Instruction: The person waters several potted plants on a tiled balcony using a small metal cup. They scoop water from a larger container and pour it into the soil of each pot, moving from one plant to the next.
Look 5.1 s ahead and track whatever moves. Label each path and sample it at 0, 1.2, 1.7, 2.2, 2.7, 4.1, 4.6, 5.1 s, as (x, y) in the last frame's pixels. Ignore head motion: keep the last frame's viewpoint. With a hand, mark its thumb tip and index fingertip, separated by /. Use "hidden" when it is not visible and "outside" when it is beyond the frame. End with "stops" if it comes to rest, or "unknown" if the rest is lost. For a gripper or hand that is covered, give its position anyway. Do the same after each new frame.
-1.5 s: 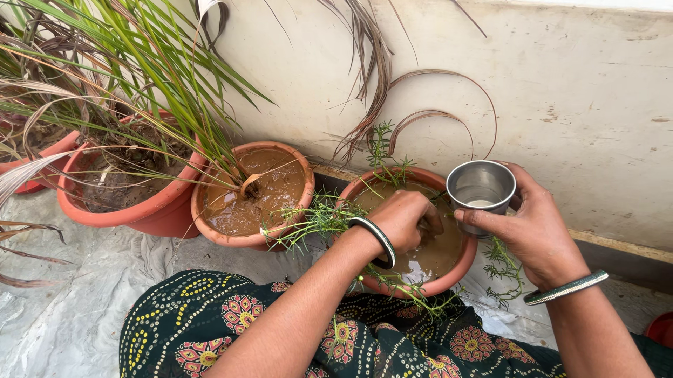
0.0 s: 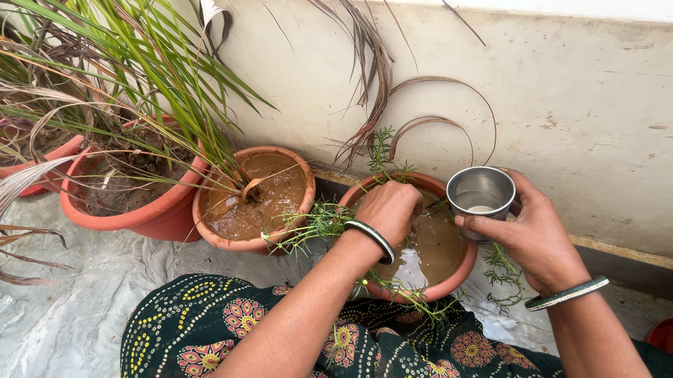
left hand: (404, 216)/(412, 215) (394, 216)/(384, 217) (388, 215)/(381, 212) (407, 223)/(410, 216) (405, 234)/(407, 228) (423, 236)/(409, 237) (423, 252)/(427, 244) (429, 267)/(441, 265)

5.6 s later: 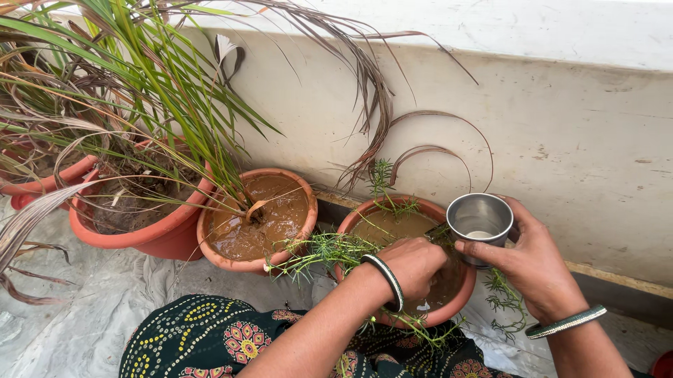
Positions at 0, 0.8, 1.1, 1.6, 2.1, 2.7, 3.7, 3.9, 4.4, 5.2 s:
left hand: (426, 281)/(442, 282) (392, 301)/(397, 284) (390, 300)/(397, 292) (390, 306)/(411, 300) (410, 310)/(436, 293) (431, 280)/(432, 267) (416, 258)/(431, 246) (425, 291)/(441, 269) (427, 289)/(435, 277) (416, 242)/(424, 235)

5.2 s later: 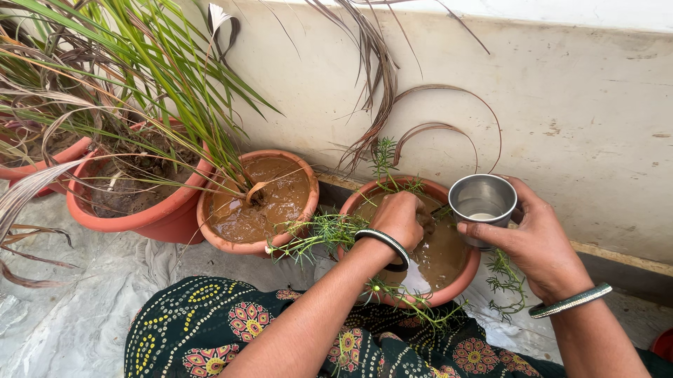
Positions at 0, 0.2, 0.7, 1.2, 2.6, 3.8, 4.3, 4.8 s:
left hand: (417, 225)/(425, 218) (411, 224)/(423, 215) (415, 211)/(418, 205) (415, 211)/(422, 208) (434, 269)/(441, 260) (427, 216)/(427, 211) (416, 216)/(420, 212) (406, 207)/(416, 200)

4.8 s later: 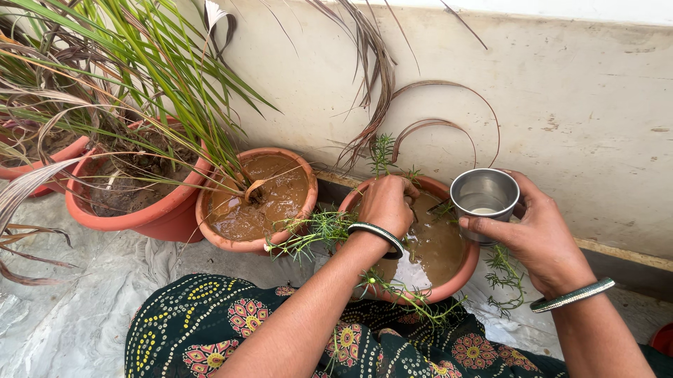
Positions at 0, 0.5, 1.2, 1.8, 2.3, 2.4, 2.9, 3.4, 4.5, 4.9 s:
left hand: (405, 202)/(415, 195) (415, 213)/(430, 197) (425, 227)/(440, 219) (435, 264)/(442, 254) (430, 234)/(436, 231) (427, 230)/(438, 224) (415, 214)/(416, 209) (405, 204)/(413, 200) (380, 204)/(383, 202) (386, 215)/(387, 212)

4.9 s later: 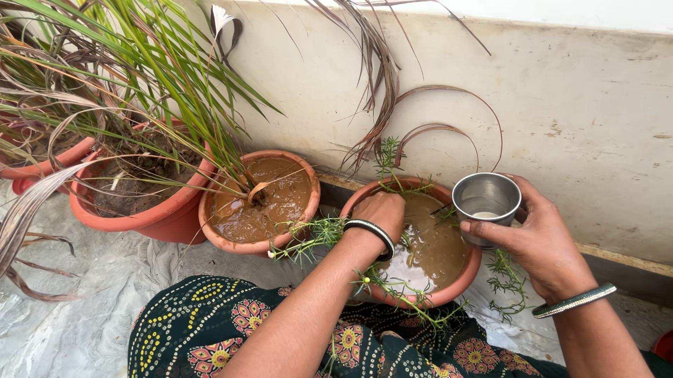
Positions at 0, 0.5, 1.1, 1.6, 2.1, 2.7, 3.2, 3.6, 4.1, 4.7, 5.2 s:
left hand: (390, 217)/(391, 215) (412, 226)/(403, 230) (421, 230)/(415, 231) (415, 245)/(411, 244) (417, 262)/(418, 256) (426, 260)/(422, 257) (427, 262)/(419, 259) (431, 277)/(426, 271) (411, 291)/(409, 282) (427, 281)/(425, 279) (381, 213)/(382, 213)

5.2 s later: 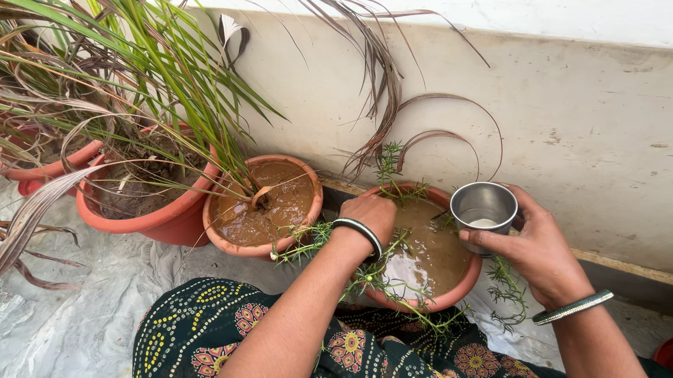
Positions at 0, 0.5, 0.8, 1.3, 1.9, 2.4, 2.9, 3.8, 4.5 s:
small steel cup: (483, 212) (483, 212) (483, 212) (470, 211) (435, 201) (455, 202) (443, 206) (437, 198) (441, 189)
left hand: (383, 220)/(383, 220) (388, 231)/(387, 230) (389, 222)/(388, 221) (394, 232)/(392, 227) (394, 229)/(392, 229) (388, 213)/(390, 210) (401, 223)/(407, 216) (397, 221)/(404, 209) (407, 225)/(411, 217)
right hand: (467, 236)/(481, 196) (468, 236)/(481, 194) (467, 235)/(480, 193) (451, 233)/(468, 190) (412, 222)/(438, 178) (433, 221)/(464, 179) (431, 231)/(453, 179) (426, 226)/(448, 172) (437, 219)/(454, 161)

